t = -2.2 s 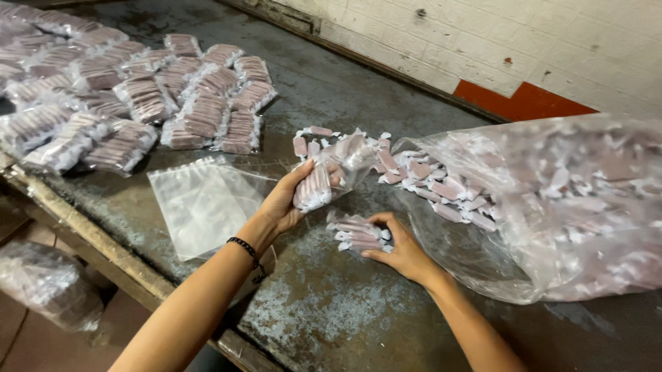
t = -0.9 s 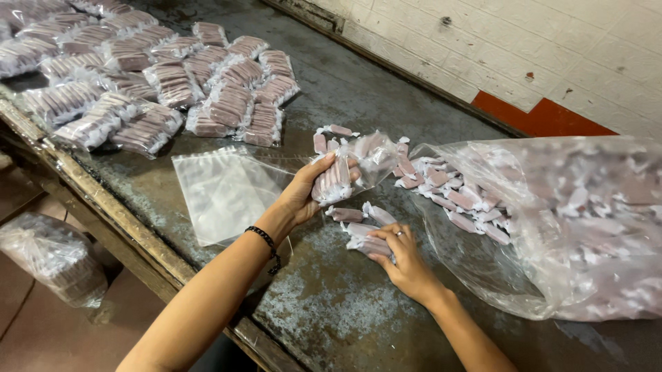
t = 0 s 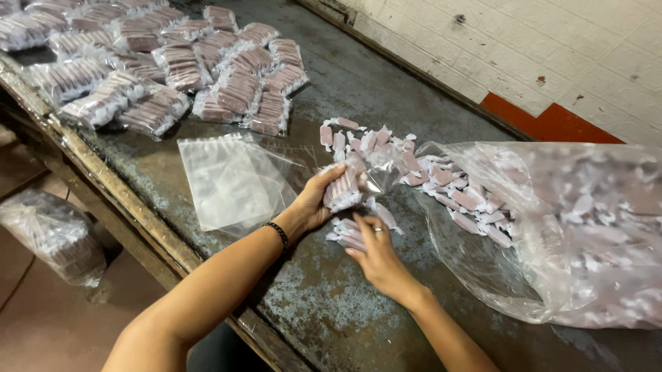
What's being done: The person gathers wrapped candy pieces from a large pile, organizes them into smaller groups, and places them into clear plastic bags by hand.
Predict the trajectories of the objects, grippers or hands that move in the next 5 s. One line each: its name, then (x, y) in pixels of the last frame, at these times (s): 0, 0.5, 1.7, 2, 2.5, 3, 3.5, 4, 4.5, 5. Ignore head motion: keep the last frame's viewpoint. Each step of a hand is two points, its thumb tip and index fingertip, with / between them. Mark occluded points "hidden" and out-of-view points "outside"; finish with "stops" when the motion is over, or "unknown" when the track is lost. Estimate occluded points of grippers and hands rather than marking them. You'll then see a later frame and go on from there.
clear plastic bag of stacked candies: (346, 186) (351, 190) (373, 220) (370, 217) (386, 234) (385, 233) (387, 240) (385, 208) (373, 235) (375, 241)
bunch of wrapped pink candies: (350, 235) (352, 237) (411, 229) (414, 218) (410, 241) (406, 237) hidden hidden hidden hidden
left hand: (344, 167)/(353, 170) (355, 171)/(363, 172) (379, 217)/(384, 193) (378, 215)/(381, 191) (378, 231)/(395, 203) (386, 222)/(401, 200) (390, 221)/(402, 205) (386, 201)/(391, 190) (393, 203)/(396, 194) (391, 210)/(402, 206)
right hand: (348, 253)/(353, 220) (350, 251)/(358, 228) (403, 253)/(412, 207) (401, 233)/(412, 200) (413, 262)/(410, 201) (413, 247)/(424, 189) (421, 256)/(426, 189) (419, 232)/(419, 203) (385, 243)/(389, 217) (390, 243)/(383, 224)

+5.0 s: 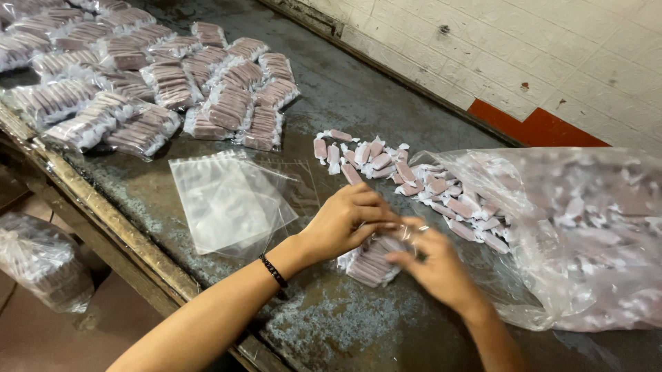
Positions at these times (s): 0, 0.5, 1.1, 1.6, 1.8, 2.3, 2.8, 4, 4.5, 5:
clear plastic bag of stacked candies: (372, 256) (385, 262) (329, 157) (325, 152) (326, 158) (347, 221) (359, 259) (353, 249) (351, 252) (348, 252)
wrapped pink candy: (338, 213) (338, 213) (338, 213) (333, 209) (349, 207) (473, 173) (424, 258) hidden hidden hidden
wrapped pink candy: hidden hidden (381, 221) (332, 221) (356, 212) (473, 183) (412, 263) hidden hidden hidden
left hand: (388, 225)/(399, 220) (383, 243)/(391, 196) (309, 136)/(319, 137) (311, 133)/(317, 130) (309, 135)/(315, 134) (352, 189)/(355, 206) (369, 233)/(378, 243) (377, 193)/(387, 210) (377, 188)/(376, 222) (369, 186)/(374, 211)
right hand: (388, 258)/(380, 237) (413, 232)/(411, 236) (378, 230)/(383, 221) (341, 230)/(339, 223) (358, 218)/(359, 196) (469, 192)/(483, 169) (423, 266)/(405, 245) (374, 230)/(371, 239) (372, 250)/(376, 234) (372, 235)/(369, 239)

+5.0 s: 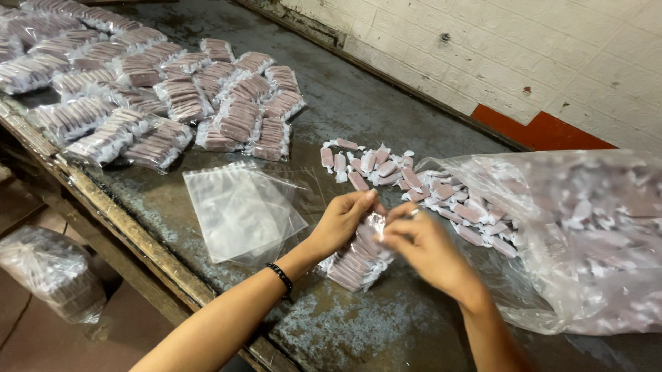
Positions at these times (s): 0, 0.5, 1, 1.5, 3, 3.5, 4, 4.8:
clear plastic bag of stacked candies: (359, 255) (358, 256) (355, 258) (354, 259) (356, 247) (354, 230) (355, 240) (388, 216)
left hand: (377, 191)/(383, 215) (376, 193)/(378, 209) (374, 197)/(371, 214) (370, 196)/(368, 214) (376, 199)/(369, 205) (348, 181)/(346, 192) (369, 191)/(367, 200) (368, 223)/(372, 220)
right hand: (381, 238)/(379, 242) (377, 234)/(377, 238) (383, 233)/(384, 234) (380, 237)/(386, 239) (368, 217)/(377, 206) (338, 229)/(356, 215) (372, 210)/(370, 211) (408, 225)/(417, 233)

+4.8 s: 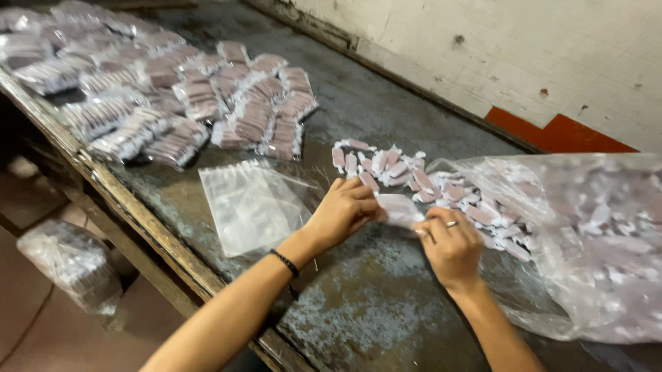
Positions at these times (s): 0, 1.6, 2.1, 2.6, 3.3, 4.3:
clear plastic bag of stacked candies: (395, 211) (370, 204) (215, 84) (228, 83) stops
clear plastic bag: hidden hidden hidden (252, 217) (402, 222) (339, 186)
left hand: (376, 218)/(379, 216) (369, 191)/(366, 196) (214, 68)/(205, 74) (257, 219)/(252, 218) (390, 180)/(400, 210) (330, 147)/(317, 170)

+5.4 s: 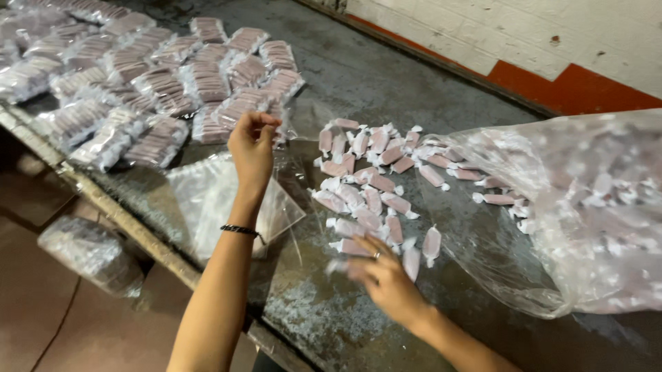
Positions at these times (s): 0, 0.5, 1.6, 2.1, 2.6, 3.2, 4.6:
clear plastic bag: (290, 122) (288, 125) (279, 124) (295, 149) (322, 141) (351, 160) (332, 186)
handful of wrapped pink candies: (357, 248) (363, 232) (359, 246) (357, 232) (358, 235) (372, 225) (383, 229)
left hand: (268, 127)/(273, 124) (272, 127)/(278, 124) (291, 142)/(297, 126) (319, 165)/(324, 151) (337, 162)/(337, 163) (361, 205)/(369, 205) (347, 214)/(364, 191)
right hand: (356, 277)/(348, 274) (359, 244)/(361, 234) (354, 256)/(357, 237) (352, 244)/(358, 228) (348, 247)/(355, 229) (370, 246)/(372, 212) (371, 237)/(392, 221)

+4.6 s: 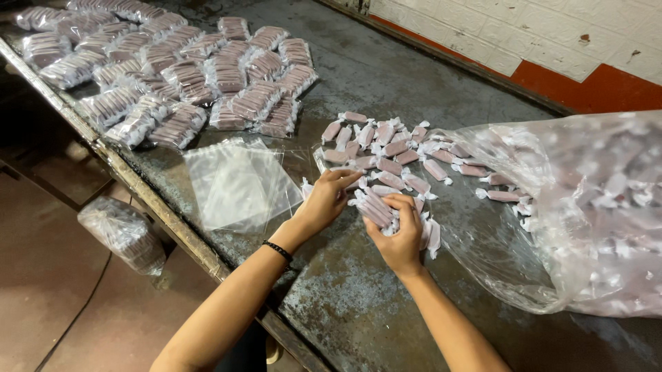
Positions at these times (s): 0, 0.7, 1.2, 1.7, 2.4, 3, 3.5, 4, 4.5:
clear plastic bag: (333, 167) (346, 175) (353, 188) (354, 199) (388, 206) (328, 139) (311, 138) stops
handful of wrapped pink candies: (376, 209) (382, 205) (397, 214) (370, 217) (370, 201) (316, 159) (306, 158) stops
small bunch of wrapped pink candies: (430, 236) (430, 236) (430, 236) (430, 236) (426, 238) (422, 240) (392, 224) (386, 221) (373, 205)
left hand: (346, 196)/(363, 174) (349, 206)/(367, 183) (373, 239)/(397, 201) (355, 178)/(347, 169) (377, 196)/(377, 196) (320, 145)/(329, 149) (303, 141)/(316, 143) stops
right hand: (365, 216)/(385, 201) (368, 219)/(386, 206) (385, 215)/(389, 203) (358, 229)/(371, 200) (379, 210)/(387, 188) (409, 232)/(422, 224) (389, 239)/(392, 224) (378, 233)/(388, 208) (375, 217)/(377, 192)

